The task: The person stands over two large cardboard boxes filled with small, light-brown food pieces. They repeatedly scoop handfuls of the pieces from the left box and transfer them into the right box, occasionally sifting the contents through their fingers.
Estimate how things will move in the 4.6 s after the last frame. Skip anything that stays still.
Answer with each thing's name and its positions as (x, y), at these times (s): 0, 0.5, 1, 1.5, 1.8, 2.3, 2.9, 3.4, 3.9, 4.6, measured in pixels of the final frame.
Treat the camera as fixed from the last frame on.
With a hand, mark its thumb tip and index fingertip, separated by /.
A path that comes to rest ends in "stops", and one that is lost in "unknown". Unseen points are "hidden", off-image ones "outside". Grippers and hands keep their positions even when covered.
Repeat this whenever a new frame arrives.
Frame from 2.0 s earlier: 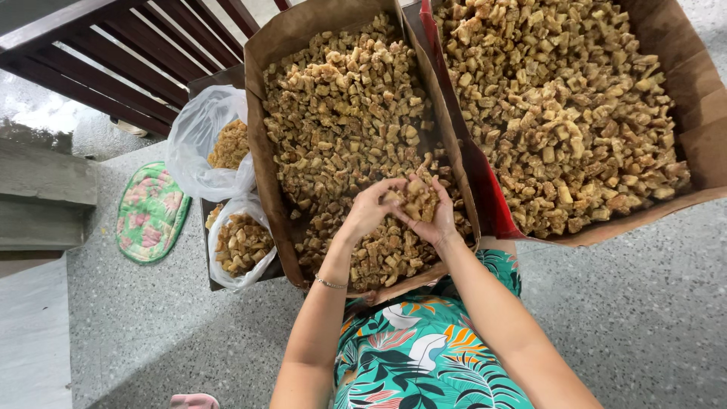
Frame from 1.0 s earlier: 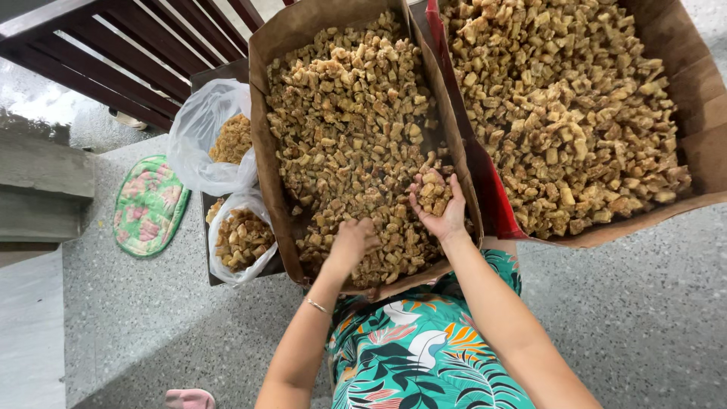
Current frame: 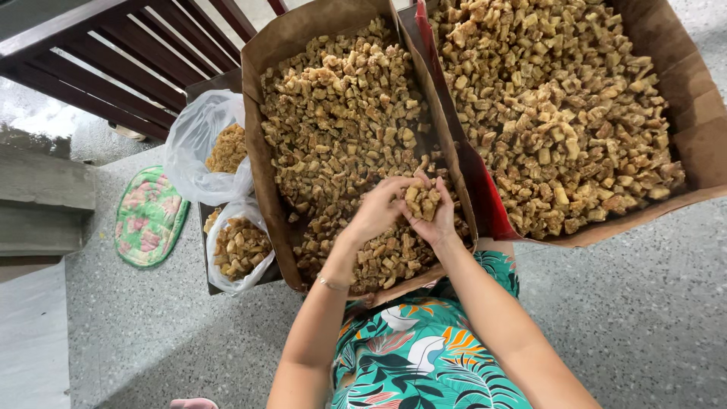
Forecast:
handful of light-brown food pieces: (423, 201) (480, 153) (567, 131) hidden hidden hidden hidden hidden hidden hidden
handful of light-brown food pieces: hidden hidden hidden (402, 204) (410, 204) (411, 204) (423, 200) stops
left hand: (400, 207)/(415, 184) (352, 266)/(325, 224) (383, 247)/(362, 218) (383, 186)/(398, 188) (400, 187)/(409, 182) (394, 188)/(408, 184) (402, 225)/(394, 192) (391, 267)/(385, 248) (384, 194)/(393, 187) (407, 202)/(410, 182)
right hand: (441, 178)/(419, 175) (513, 127)/(486, 135) (549, 108)/(533, 114) (428, 182)/(401, 185) (426, 180)/(398, 182) (428, 179)/(397, 183) (438, 180)/(425, 171) (445, 178)/(421, 171) (439, 181)/(409, 175) (433, 178)/(405, 176)

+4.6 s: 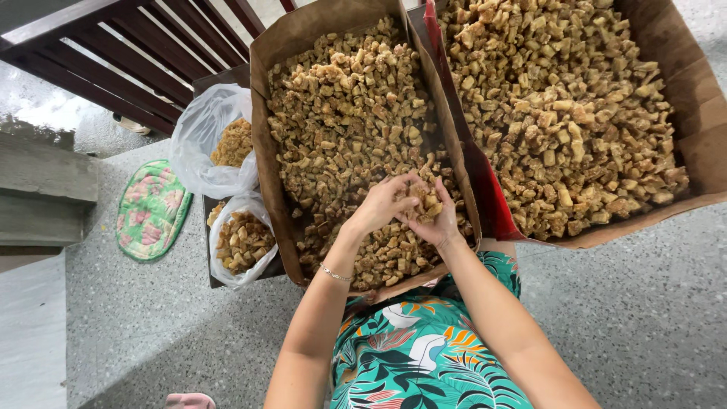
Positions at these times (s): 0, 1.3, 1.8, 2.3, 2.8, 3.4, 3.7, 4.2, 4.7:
handful of light-brown food pieces: (425, 202) (436, 195) (426, 200) (421, 203) (557, 120) hidden hidden hidden hidden
left hand: (413, 201)/(416, 181) (381, 211)/(391, 195) (384, 208)/(382, 196) (385, 186)/(385, 174) (372, 199)/(366, 184) (452, 198)/(447, 157) (435, 226)/(431, 210) (454, 246)/(461, 225) (462, 237)/(462, 210)
right hand: (439, 177)/(411, 175) (457, 177)/(435, 169) (449, 179)/(422, 172) (434, 181)/(418, 181) (588, 85)/(567, 94) (464, 171)/(463, 155) stops

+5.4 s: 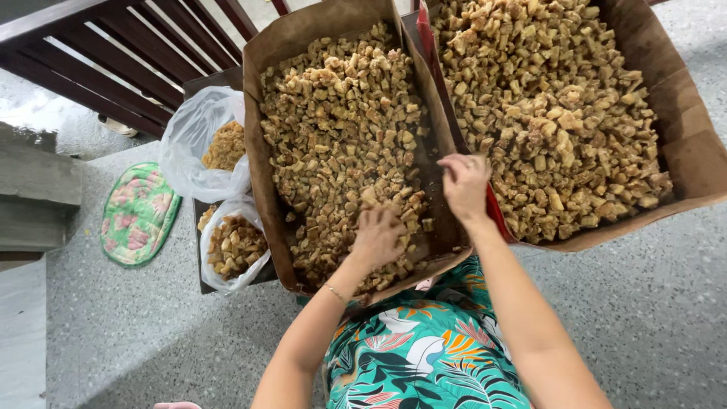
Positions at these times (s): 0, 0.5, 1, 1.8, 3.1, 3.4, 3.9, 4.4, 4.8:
handful of light-brown food pieces: hidden hidden hidden (416, 201) (439, 197) (436, 196) (415, 203) (409, 206) (411, 208)
left hand: (400, 245)/(400, 227) (382, 249)/(372, 212) (372, 178)/(388, 179) (376, 225)/(380, 209) (417, 214)/(418, 187) (406, 219)/(403, 198) (353, 217)/(348, 198) (393, 207)/(404, 177) (391, 206)/(413, 173)
right hand: (446, 168)/(442, 163) (423, 184)/(415, 179) (411, 185)/(387, 193) (433, 179)/(416, 178) (453, 178)/(441, 176) (453, 176)/(441, 171) (434, 177)/(411, 175) (427, 180)/(402, 181) (425, 181)/(398, 183)

